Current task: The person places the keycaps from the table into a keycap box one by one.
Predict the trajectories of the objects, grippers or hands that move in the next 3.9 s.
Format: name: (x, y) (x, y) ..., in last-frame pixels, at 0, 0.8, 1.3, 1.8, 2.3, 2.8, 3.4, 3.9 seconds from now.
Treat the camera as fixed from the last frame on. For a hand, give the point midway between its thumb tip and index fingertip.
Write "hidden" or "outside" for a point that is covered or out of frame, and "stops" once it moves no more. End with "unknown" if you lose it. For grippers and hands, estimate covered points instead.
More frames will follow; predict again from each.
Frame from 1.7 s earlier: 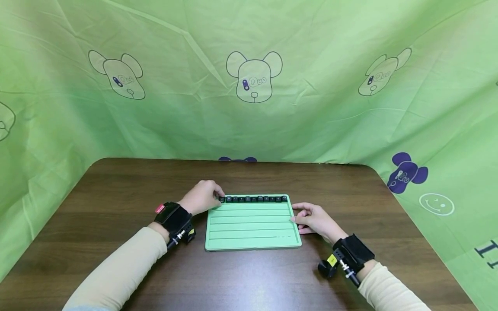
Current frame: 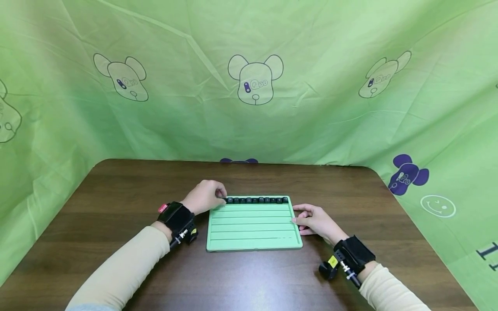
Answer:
black keycap: hidden hidden (168, 209) (169, 206) (170, 206) (174, 204) (188, 194) (209, 196)
left hand: (230, 202) (211, 186) (177, 204) (174, 209) (176, 210) (179, 207) (194, 197) (215, 200)

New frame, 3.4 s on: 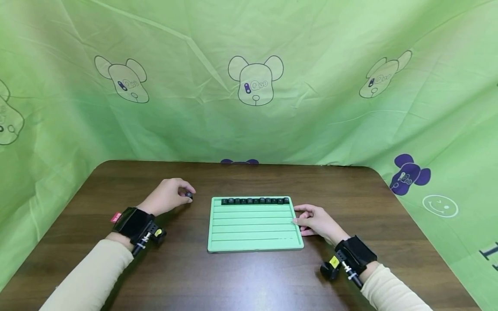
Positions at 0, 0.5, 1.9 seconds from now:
black keycap: (189, 195) (210, 197) hidden
left hand: (195, 198) (216, 200) unknown

